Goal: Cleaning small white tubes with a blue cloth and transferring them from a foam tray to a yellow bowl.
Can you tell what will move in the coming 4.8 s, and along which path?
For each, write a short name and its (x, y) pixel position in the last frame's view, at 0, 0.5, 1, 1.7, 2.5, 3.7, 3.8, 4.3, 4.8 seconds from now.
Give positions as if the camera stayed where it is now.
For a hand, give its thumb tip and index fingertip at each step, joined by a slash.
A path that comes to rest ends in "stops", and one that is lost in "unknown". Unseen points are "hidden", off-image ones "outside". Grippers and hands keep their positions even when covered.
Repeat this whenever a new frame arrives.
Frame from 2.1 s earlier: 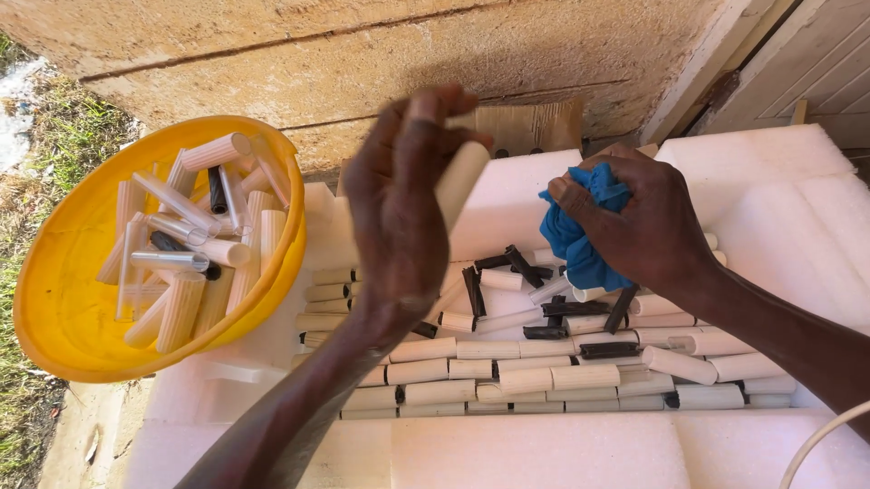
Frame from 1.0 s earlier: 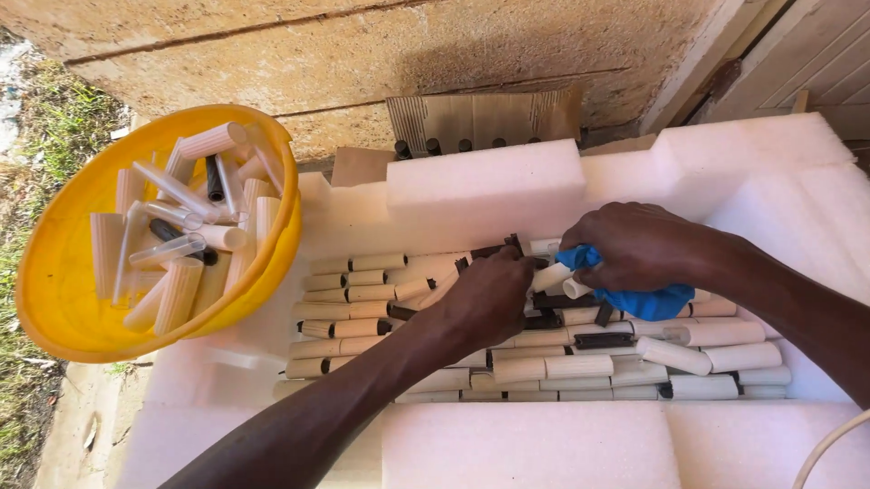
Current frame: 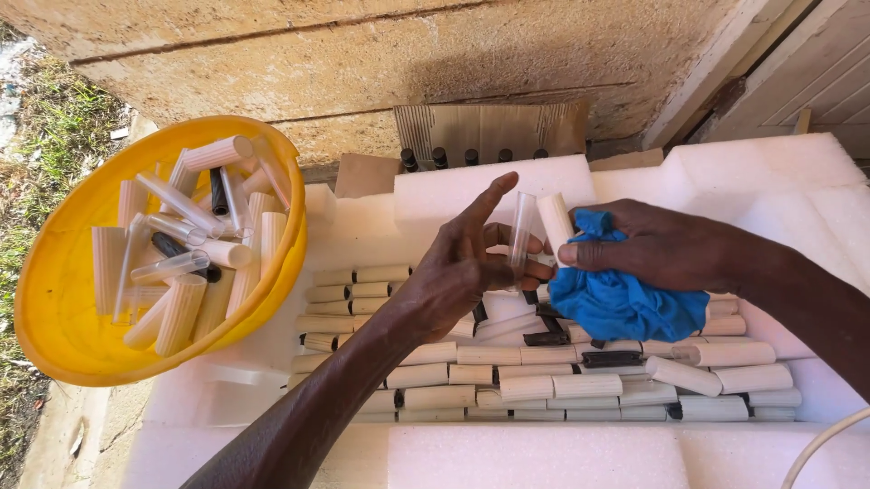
blue cloth: (623, 292) (641, 248) (629, 211) (518, 290) (508, 291) (532, 261) (520, 284) (542, 277) (599, 250)
clear plastic tube: (522, 234) (502, 245) (496, 246) hidden hidden (493, 254) (487, 259) (499, 233) (79, 255)
white ribbed tube: (556, 224) (555, 229) (495, 295) stops
left hand: (533, 269)/(518, 177) (508, 222)/(508, 195) (491, 218)/(519, 204) (473, 197)/(522, 215) (456, 176)/(514, 197) (460, 181)/(498, 176) (471, 183)/(499, 178) (457, 168)/(491, 151) (58, 142)/(96, 162)
right hand: (558, 256)/(584, 283) (584, 217)/(588, 229) (594, 178)/(592, 171) (499, 292)/(493, 253) (502, 309)/(483, 241) (547, 273)/(514, 213) (520, 297)/(494, 225) (517, 271)/(511, 203) (568, 211)/(566, 203)

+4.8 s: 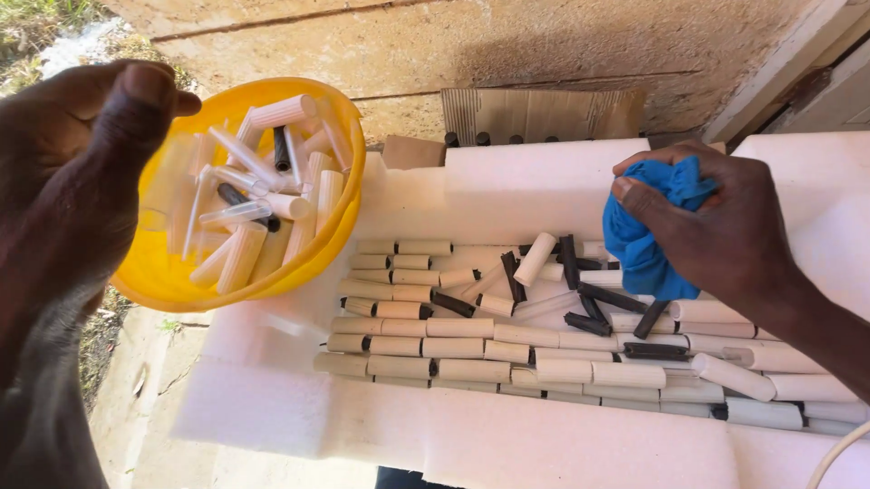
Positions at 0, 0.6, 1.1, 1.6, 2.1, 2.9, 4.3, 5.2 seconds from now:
blue cloth: (652, 227) (640, 230) (644, 225) (614, 220) (607, 213) (595, 215) (569, 294) (618, 234)
clear plastic tube: (163, 187) (193, 214) stops
clear plastic tube: hidden hidden (525, 275) (551, 206) (555, 216) (542, 251) (566, 214) hidden
left hand: (157, 72)/(182, 102) (488, 283)/(480, 282) (536, 265)/(555, 244) (558, 169)/(585, 162) (557, 179)/(581, 169) (552, 192)/(564, 198) (530, 144)/(566, 164) (532, 143)/(576, 156)
right hand: (623, 184)/(621, 177) (606, 193)/(607, 193) (610, 185)/(612, 191) (581, 210)/(602, 166) (579, 213)/(576, 165) (569, 226)/(596, 167) (550, 288)/(528, 220) (595, 204)/(613, 176)

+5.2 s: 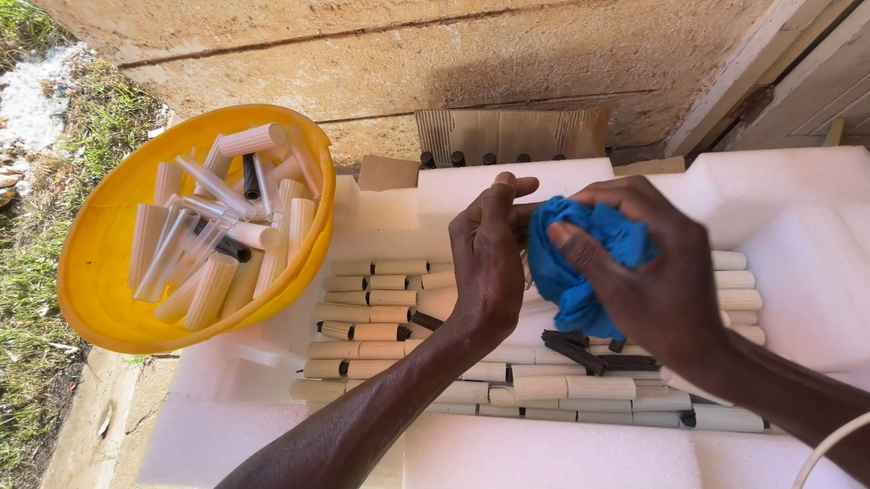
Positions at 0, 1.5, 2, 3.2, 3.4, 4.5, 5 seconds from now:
blue cloth: (582, 261) (599, 296) (599, 298) (606, 294) (617, 256) (587, 303) (602, 274)
clear plastic tube: hidden (356, 205) (244, 224) stops
white ribbed tube: hidden hidden hidden (489, 283) (515, 260) (532, 220) (547, 212)
left hand: (498, 177)/(540, 187) (254, 92)/(332, 133) (415, 263)/(431, 258) (494, 275)/(508, 238) (523, 237)/(539, 232) (510, 162)/(511, 175) (512, 184)/(519, 197)
right hand: (559, 234)/(574, 207) (569, 261)/(565, 256) (554, 266)/(561, 272) (558, 262)/(567, 271) (582, 208)/(591, 230) (536, 265)/(537, 261) (564, 236)/(577, 208)

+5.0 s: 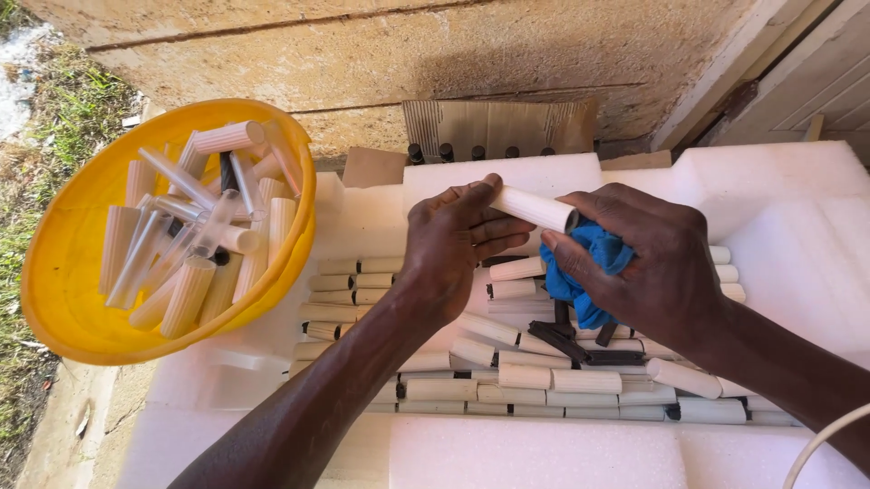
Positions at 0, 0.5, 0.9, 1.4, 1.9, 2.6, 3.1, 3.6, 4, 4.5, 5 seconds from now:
blue cloth: (585, 272) (607, 273) (623, 254) (653, 266) (583, 269) (537, 273) (616, 278) (594, 272) (615, 275) (610, 261) (629, 254)
white ribbed tube: (530, 208) (544, 219) (527, 198) (478, 196) (533, 256) (552, 258) (566, 259) (546, 234) (558, 265) (560, 242) (584, 255)
black plastic insert: (572, 220) (594, 225) (585, 203) (570, 254) hidden hidden hidden hidden hidden hidden hidden
left hand: (495, 179)/(502, 192) (520, 194)/(540, 207) (500, 176)/(527, 191) (468, 164)/(471, 181) (528, 191)/(526, 239) (525, 196)/(518, 252) (541, 202)/(525, 259) (553, 230)/(545, 230) (552, 227)/(561, 251) (586, 303)/(556, 180) (608, 319)/(601, 190)
right hand: (547, 233)/(560, 204) (562, 243)/(561, 196) (583, 214)/(583, 191) (595, 226)/(589, 212) (545, 247)/(560, 247) (558, 296)/(529, 248) (579, 238)/(542, 263) (557, 283)/(573, 239) (566, 269)/(540, 241) (563, 232)/(576, 227) (596, 198)/(571, 208)

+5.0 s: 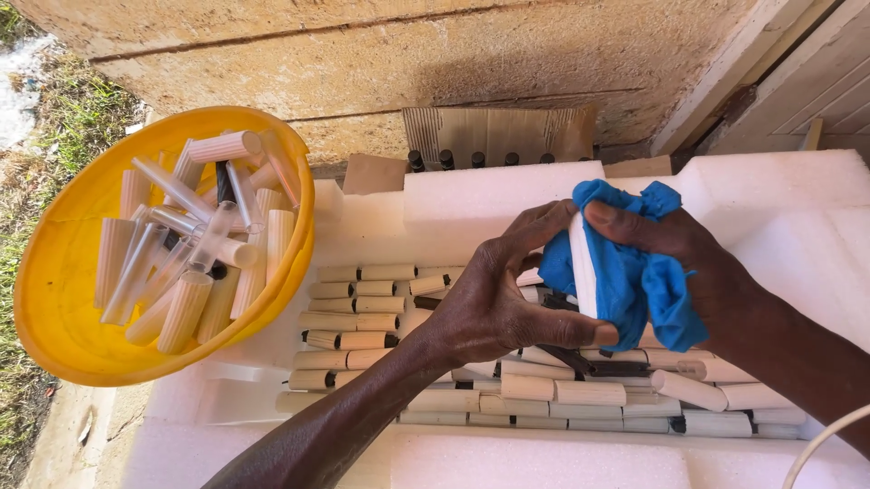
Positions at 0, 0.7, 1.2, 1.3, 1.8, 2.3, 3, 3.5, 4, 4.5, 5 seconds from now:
blue cloth: (628, 265) (637, 281) (623, 260) (620, 263) (606, 264) (608, 263) (602, 281) (614, 266) (616, 306) (647, 274) (700, 234)
white ribbed tube: (583, 265) (583, 243) (526, 218) (493, 218) (242, 178) stops
white ribbed tube: (489, 338) (489, 338) (489, 338) (489, 338) (489, 338) (517, 335) (558, 330) (571, 326) (529, 263) (507, 246) (477, 223)
black plastic insert: hidden hidden hidden hidden hidden hidden (579, 365) (585, 342) (554, 264) (554, 240) (587, 222)
left hand: (607, 336)/(599, 201) (602, 325)/(590, 189) (553, 292)/(507, 188) (517, 297)/(470, 188) (287, 224)/(216, 144) (477, 364)/(462, 357) (502, 361)/(556, 326) (555, 334)/(582, 316) (537, 276)/(538, 251) (521, 262)/(511, 247) (497, 225)/(507, 208)
right hand: (594, 208)/(569, 217) (601, 217)/(573, 233) (586, 220)/(571, 212) (584, 228)/(573, 218) (565, 223)/(596, 232) (573, 230)/(586, 245) (558, 257)/(569, 259) (568, 221)/(607, 269) (552, 274)/(603, 290) (580, 245)/(623, 265) (632, 221)/(666, 238)

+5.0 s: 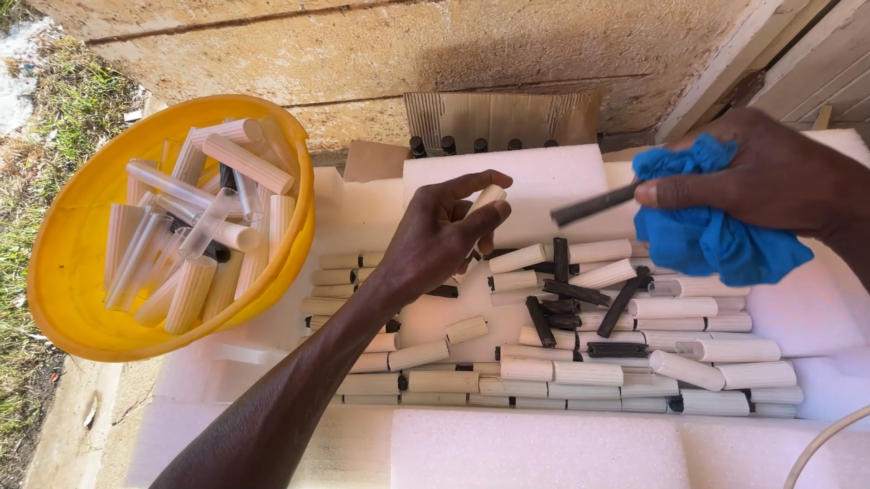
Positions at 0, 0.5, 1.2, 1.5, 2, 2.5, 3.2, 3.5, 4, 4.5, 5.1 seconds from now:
blue cloth: (710, 217) (650, 186) (531, 285) (601, 212) (583, 223) (541, 284) (582, 259) (582, 262) (581, 252) (600, 228) (577, 198)
white ribbed tube: (484, 206) (528, 246) (519, 216) (521, 236) (511, 236) (523, 213) (531, 245) (534, 251) (500, 207) (403, 217) (287, 229)
left hand: (505, 207)/(514, 190) (526, 209)/(548, 236) (509, 197)/(495, 246) (533, 189)/(554, 214) (508, 205)/(525, 225) (492, 199)/(528, 217) (531, 193)/(540, 237) (536, 194)/(541, 238) (488, 152)/(507, 142) (359, 185)/(365, 165) (578, 235)/(582, 242)
right hand: (640, 204)/(674, 221) (637, 126)/(634, 163) (535, 283)/(518, 253) (595, 189)/(598, 192) (554, 219)/(559, 200) (530, 278)/(529, 264) (561, 236)/(555, 216) (553, 254)/(542, 228) (561, 229)/(572, 231) (582, 210)/(572, 188) (590, 194)/(561, 195)

